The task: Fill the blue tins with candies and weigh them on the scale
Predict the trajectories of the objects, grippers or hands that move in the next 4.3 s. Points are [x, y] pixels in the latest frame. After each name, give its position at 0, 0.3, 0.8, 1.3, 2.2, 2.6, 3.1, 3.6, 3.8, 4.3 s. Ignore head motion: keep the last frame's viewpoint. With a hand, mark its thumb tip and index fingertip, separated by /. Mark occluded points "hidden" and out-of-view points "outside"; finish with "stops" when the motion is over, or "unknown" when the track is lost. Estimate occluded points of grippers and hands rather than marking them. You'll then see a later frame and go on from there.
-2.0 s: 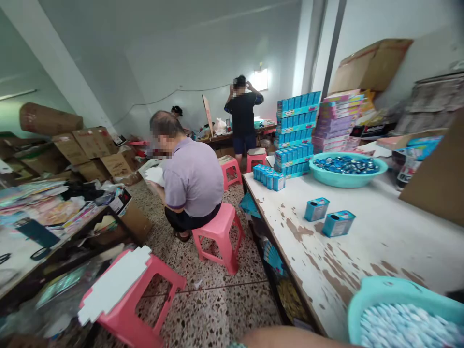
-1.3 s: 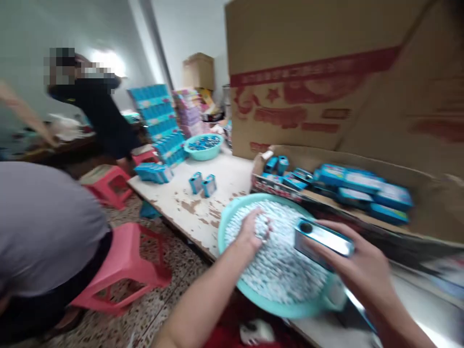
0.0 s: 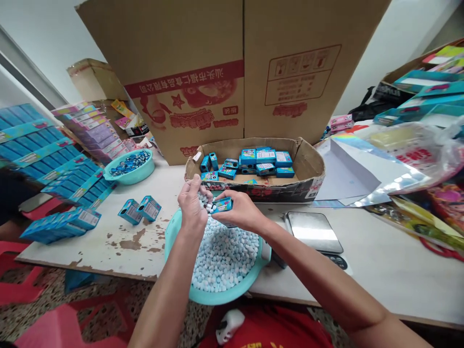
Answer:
blue candy tin: [221, 206] [221, 207] [222, 204] [249, 208] [221, 215] [216, 210] [221, 203] [222, 209] [222, 211] [226, 212]
left hand: [202, 175]/[199, 184] [203, 172]/[204, 187] [207, 174]/[208, 188] [225, 203]/[224, 207] [196, 180]/[199, 190] [201, 176]/[199, 183] [201, 173]/[200, 183] [211, 173]/[206, 183] stops
right hand: [216, 214]/[217, 202] [215, 215]/[215, 203] [215, 212]/[217, 200] [239, 211]/[243, 198] [216, 223]/[218, 210] [209, 218]/[211, 204] [211, 211]/[215, 200] [213, 218]/[216, 205] [214, 220]/[216, 207] [218, 220]/[219, 206]

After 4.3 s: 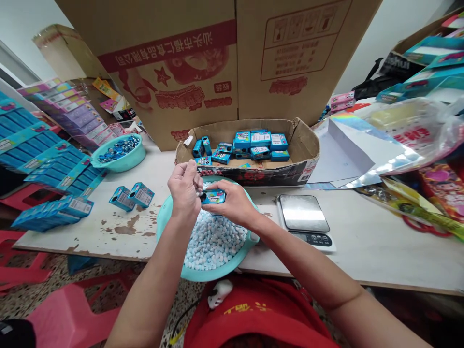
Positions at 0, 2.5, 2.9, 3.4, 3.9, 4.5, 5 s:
blue candy tin: [213, 198] [302, 202] stops
blue candy tin: [260, 138] [256, 162] [237, 187] [220, 181] [216, 202] [211, 202] [209, 198]
handful of white and blue candies: hidden hidden [193, 206] [214, 217] [193, 207] [191, 190] [194, 186]
right hand: [203, 206]/[206, 192] [261, 156]/[265, 138] [236, 173]/[237, 172] [224, 179]/[235, 172] [213, 213]/[215, 196] [201, 209]/[207, 197] [203, 205]/[209, 193]

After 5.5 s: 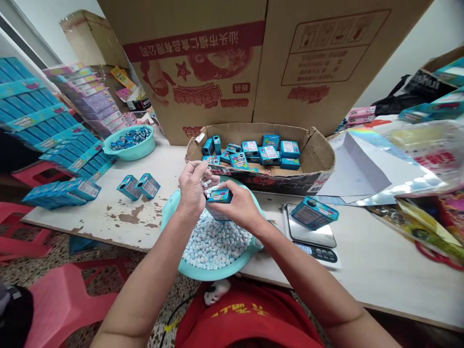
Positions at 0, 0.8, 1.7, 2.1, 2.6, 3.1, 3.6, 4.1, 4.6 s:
blue candy tin: [219, 198] [245, 197] [219, 201] [223, 197] [223, 199] [223, 195] [247, 204] [410, 253] [404, 255]
handful of white and blue candies: [207, 186] hidden [206, 189] [211, 188] [213, 190] [201, 196] [192, 200] [206, 195] hidden
left hand: [208, 162]/[204, 168] [228, 219]/[224, 215] [203, 168]/[199, 174] [209, 163]/[203, 173] [215, 165]/[210, 172] [221, 160]/[214, 172] [188, 179]/[189, 186] [208, 184]/[211, 189] unknown
right hand: [211, 204]/[217, 192] [238, 201]/[248, 189] [212, 208]/[219, 197] [215, 204]/[222, 192] [218, 203]/[223, 193] [217, 203]/[221, 193] [245, 206]/[253, 194] [405, 248]/[432, 250] [334, 218]/[358, 205]

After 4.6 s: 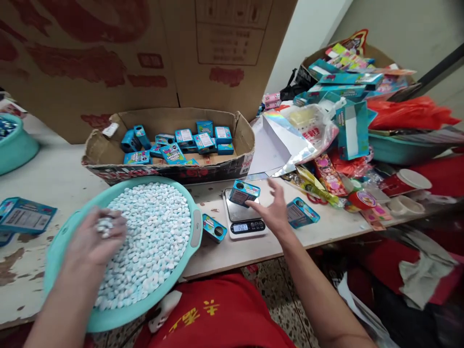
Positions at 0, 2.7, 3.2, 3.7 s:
right hand: [255, 201]/[270, 185] [284, 304]/[286, 301] [266, 281]/[267, 281] [249, 197]/[256, 186]

